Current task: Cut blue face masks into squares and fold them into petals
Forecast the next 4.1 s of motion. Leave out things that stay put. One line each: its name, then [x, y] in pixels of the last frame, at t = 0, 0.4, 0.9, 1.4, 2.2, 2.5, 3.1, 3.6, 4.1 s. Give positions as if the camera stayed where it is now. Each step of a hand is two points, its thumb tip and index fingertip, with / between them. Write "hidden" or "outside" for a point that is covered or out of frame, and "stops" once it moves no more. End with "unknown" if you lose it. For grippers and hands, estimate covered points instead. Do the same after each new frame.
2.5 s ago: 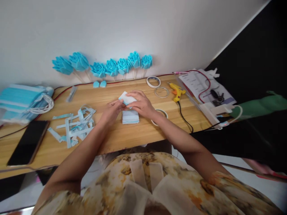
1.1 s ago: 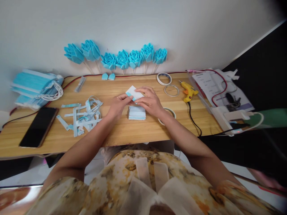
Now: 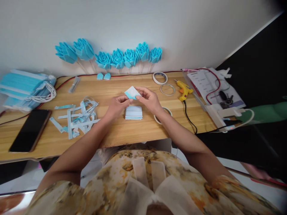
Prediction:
blue and white mask square (petal): [132, 93] [133, 95] [134, 96] [135, 102] [133, 102] [133, 102] [135, 101] [136, 96] [137, 100]
right hand: [135, 97]/[133, 89] [134, 100]/[131, 92] [133, 101]/[131, 91] [135, 98]/[134, 97] [139, 100]/[134, 100] [138, 100]/[134, 101] [131, 103]/[134, 102] [135, 97]/[140, 101] [134, 97]/[139, 101]

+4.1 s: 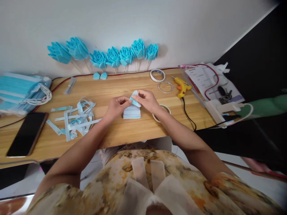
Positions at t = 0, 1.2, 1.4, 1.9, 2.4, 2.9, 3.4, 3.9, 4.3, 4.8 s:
blue and white mask square (petal): [135, 99] [128, 94] [128, 94] [129, 94] [129, 95] [131, 100] [130, 100] [131, 99] [130, 100] [129, 98]
left hand: [135, 101]/[130, 106] [129, 96]/[126, 102] [129, 97]/[126, 103] [131, 98]/[127, 104] [132, 99]/[128, 104] [134, 103]/[129, 108] [133, 101]/[128, 106] [133, 99]/[128, 106] stops
right hand: [131, 96]/[137, 100] [132, 100]/[130, 100] [132, 98]/[131, 99] [132, 98]/[131, 90] [131, 98]/[128, 93] [131, 100]/[131, 99] [133, 98]/[128, 99] [134, 97]/[128, 99] [135, 94]/[128, 93] [133, 98]/[133, 99]

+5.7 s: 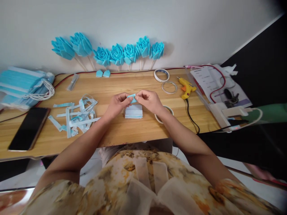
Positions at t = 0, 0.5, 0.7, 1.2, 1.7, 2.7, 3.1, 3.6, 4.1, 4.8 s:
left hand: [135, 98]/[130, 103] [134, 98]/[130, 101] [134, 97]/[130, 101] [135, 99]/[131, 101] [133, 96]/[130, 101] [136, 100]/[130, 104] [134, 99]/[130, 102] [129, 96]/[127, 98] stops
right hand: [135, 97]/[136, 100] [137, 93]/[138, 97] [136, 96]/[138, 98] [135, 95]/[136, 96] [135, 96]/[138, 99] [136, 96]/[138, 100] [135, 97]/[138, 100] [161, 87]/[160, 91] [154, 99]/[152, 100] [148, 96]/[148, 98]

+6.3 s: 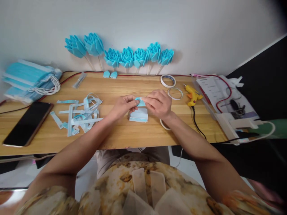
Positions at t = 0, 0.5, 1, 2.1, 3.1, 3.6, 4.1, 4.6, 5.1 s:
blue and white mask square (petal): [140, 102] [140, 102] [140, 101] [141, 100] [139, 98] [134, 93] [137, 96] [140, 106] [140, 106]
thin white tape roll: [175, 93] [175, 93] [175, 93] [175, 93] [175, 93] [175, 93] [167, 92] [157, 91] [144, 90]
left hand: [141, 102]/[136, 105] [143, 101]/[136, 104] [141, 102]/[136, 104] [143, 102]/[137, 106] [142, 100]/[136, 102] [135, 96]/[132, 98] [139, 98]/[136, 98] [139, 96]/[139, 93] [136, 96]/[136, 95]
right hand: [145, 100]/[139, 100] [145, 100]/[139, 101] [149, 99]/[139, 98] [143, 98]/[140, 91] [141, 102]/[137, 90] [147, 94]/[143, 87] unknown

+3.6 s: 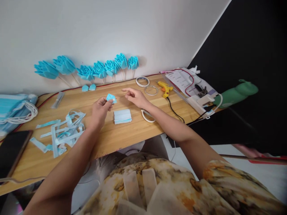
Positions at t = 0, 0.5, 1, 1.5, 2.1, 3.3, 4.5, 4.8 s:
blue and white mask square (petal): [111, 99] [115, 101] [120, 108] stops
thin white tape roll: [152, 90] [143, 91] [131, 92] [117, 94] [122, 102] [114, 97] [114, 97] [117, 97]
white-handled scissors: [147, 114] [147, 114] [147, 114] [147, 114] [147, 114] [143, 112] [130, 121] [129, 119]
left hand: [113, 101]/[111, 104] [117, 102]/[115, 103] [116, 100]/[117, 98] [110, 100]/[112, 100] [117, 103]/[118, 108] [106, 94]/[114, 100] [106, 94]/[116, 97] [109, 96]/[118, 102]

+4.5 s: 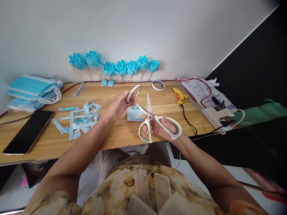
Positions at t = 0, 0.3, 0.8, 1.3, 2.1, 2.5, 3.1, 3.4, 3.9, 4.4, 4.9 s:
thin white tape roll: [134, 94] [137, 95] [136, 94] [135, 93] [140, 99] [141, 99] [134, 97] [148, 91] [145, 95] stops
white-handled scissors: [152, 118] [150, 116] [149, 116] [147, 123] [151, 115] [151, 113] [163, 122] [176, 112] [171, 115] [168, 108] [176, 112]
small piece of white tape: hidden hidden hidden hidden hidden hidden [147, 110] [165, 99] [161, 104] [148, 101] [140, 91]
left hand: [128, 90]/[135, 95] [132, 92]/[137, 100] [129, 91]/[136, 98] [134, 97]/[135, 99] [139, 105]/[141, 107] [138, 107]/[142, 106] [140, 104]/[138, 106] [153, 99]/[157, 94] [165, 104]/[159, 106] [151, 103]/[144, 107] [136, 90]/[135, 93]
right hand: [164, 116]/[142, 120] [156, 114]/[139, 118] [154, 115]/[139, 117] [155, 125]/[137, 125] [153, 118]/[141, 118] [154, 113]/[140, 115] [164, 128]/[147, 122] [177, 114]/[162, 111] [164, 117]/[158, 112] [163, 107]/[162, 104] [144, 88]/[142, 92]

